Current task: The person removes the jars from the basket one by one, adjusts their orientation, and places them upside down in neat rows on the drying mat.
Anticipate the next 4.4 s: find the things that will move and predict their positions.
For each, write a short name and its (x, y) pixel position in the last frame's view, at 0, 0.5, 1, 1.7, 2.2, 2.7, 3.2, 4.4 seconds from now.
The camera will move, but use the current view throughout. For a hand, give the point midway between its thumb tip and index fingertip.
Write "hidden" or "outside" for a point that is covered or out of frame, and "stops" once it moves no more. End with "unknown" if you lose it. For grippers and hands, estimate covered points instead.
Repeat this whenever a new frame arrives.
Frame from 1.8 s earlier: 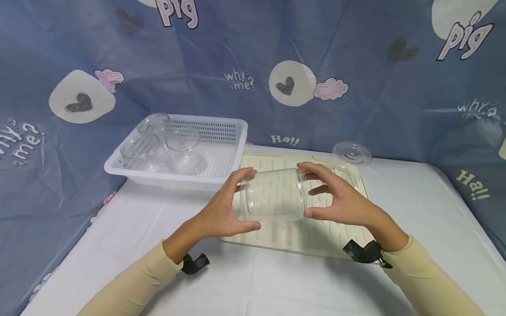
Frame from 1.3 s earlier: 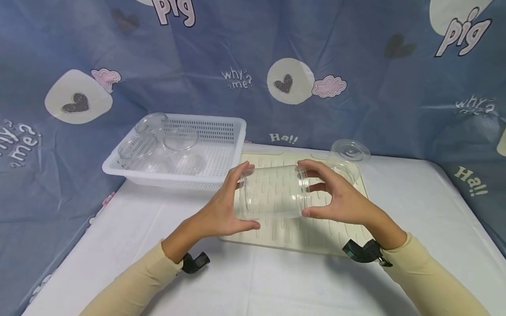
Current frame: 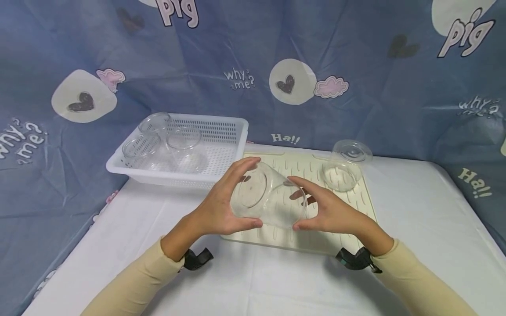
clear plastic jar: (270, 195) (271, 193) (272, 192) (270, 191) (270, 192) (268, 175) (266, 164) (270, 141)
left hand: (256, 193) (259, 192) (261, 190) (260, 190) (260, 192) (263, 172) (264, 160) (272, 131)
right hand: (285, 202) (287, 201) (285, 199) (284, 198) (284, 199) (299, 199) (346, 211) (354, 211)

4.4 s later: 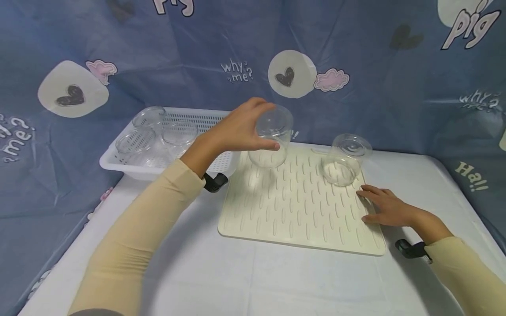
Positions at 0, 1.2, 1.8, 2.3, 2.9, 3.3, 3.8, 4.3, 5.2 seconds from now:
clear plastic jar: (270, 137) (289, 143) (295, 153) (300, 156) stops
left hand: (272, 126) (286, 131) (295, 139) (299, 144) (301, 145) (301, 145) (302, 146) (286, 135) (190, 117)

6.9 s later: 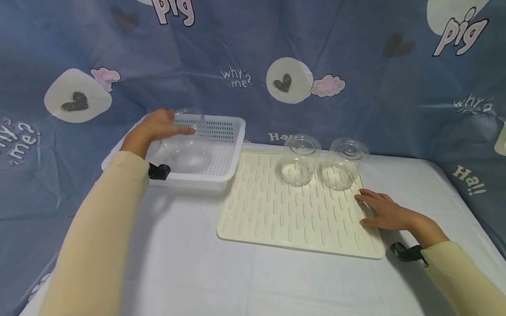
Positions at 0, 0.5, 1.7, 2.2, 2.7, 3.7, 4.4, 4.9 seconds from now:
clear plastic jar: (191, 140) (188, 118) (212, 135) (230, 188) (240, 196) (262, 204) stops
left hand: (179, 121) (171, 97) (197, 112) (225, 166) (239, 177) (274, 195) (279, 208) (281, 205)
right hand: (351, 209) (351, 210) (352, 210) (352, 210) (352, 209) (308, 194) (277, 197) (275, 197)

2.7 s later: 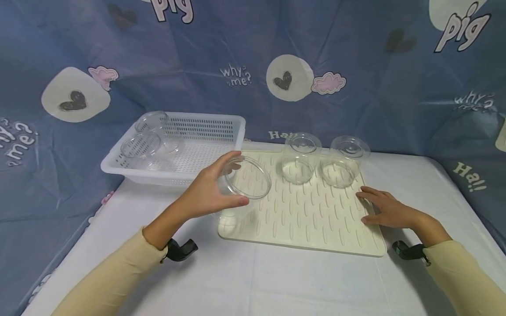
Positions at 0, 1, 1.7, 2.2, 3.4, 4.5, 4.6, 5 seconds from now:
clear plastic jar: (241, 195) (263, 203) (264, 207) (265, 206) (277, 205) (273, 198) (272, 197) (260, 182)
left hand: (240, 176) (275, 194) (281, 206) (282, 203) (257, 208) (256, 192) (257, 191) (247, 175)
right hand: (353, 207) (310, 193) (278, 196) (277, 196) (297, 192) (292, 196) (291, 197) (310, 211)

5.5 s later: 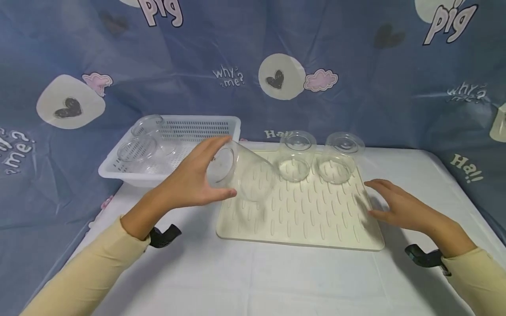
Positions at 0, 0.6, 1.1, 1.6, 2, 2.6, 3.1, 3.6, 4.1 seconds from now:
clear plastic jar: (242, 171) (241, 151) (253, 139) (256, 145) (256, 152) stops
left hand: (228, 164) (233, 140) (250, 125) (253, 133) (257, 139) stops
right hand: (360, 199) (354, 214) stops

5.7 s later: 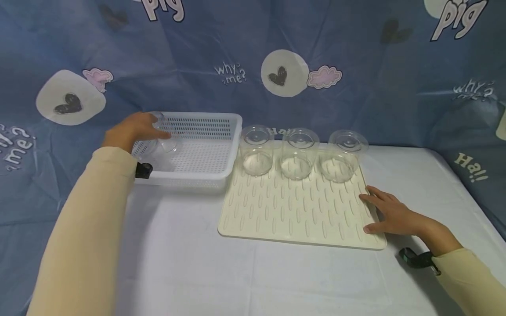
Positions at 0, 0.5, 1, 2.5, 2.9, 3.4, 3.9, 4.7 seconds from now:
clear plastic jar: (147, 155) (147, 155) (147, 155) (147, 155) (148, 155) (148, 154) (154, 151) (165, 126)
left hand: (156, 129) (141, 146) (140, 147) (145, 145) (146, 145) (146, 145) (153, 143) (156, 110)

